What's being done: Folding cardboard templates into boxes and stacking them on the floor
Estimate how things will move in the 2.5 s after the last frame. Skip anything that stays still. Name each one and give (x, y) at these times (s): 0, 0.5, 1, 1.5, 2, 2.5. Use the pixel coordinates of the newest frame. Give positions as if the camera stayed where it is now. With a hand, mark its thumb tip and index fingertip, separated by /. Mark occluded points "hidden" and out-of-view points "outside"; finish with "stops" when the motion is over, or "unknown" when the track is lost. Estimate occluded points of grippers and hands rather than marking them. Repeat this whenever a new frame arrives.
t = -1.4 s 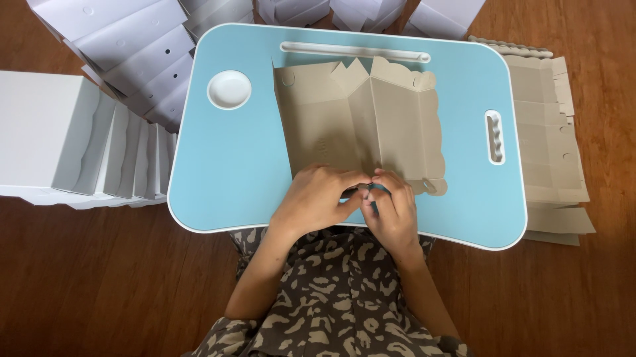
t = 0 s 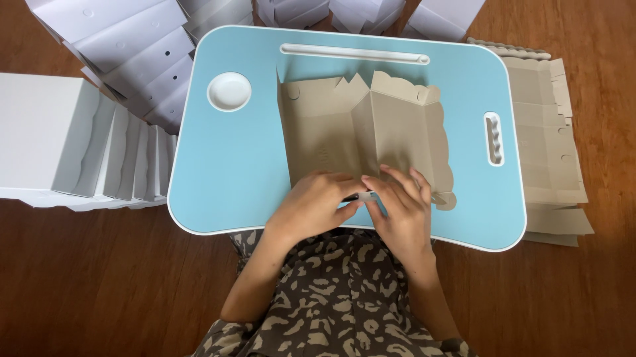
brown cardboard box template: (362, 139) (355, 136) (333, 139) (334, 135) (331, 133) (326, 131)
left hand: (358, 204)/(366, 196) (322, 196)/(334, 189) (333, 208)/(353, 184) (361, 201)/(365, 201) (357, 191)/(369, 197) (379, 191)/(365, 194)
right hand: (365, 190)/(366, 180) (407, 208)/(405, 188) (394, 221)/(392, 203) (425, 198)/(415, 197) (404, 203)/(397, 196) (389, 201)/(396, 200)

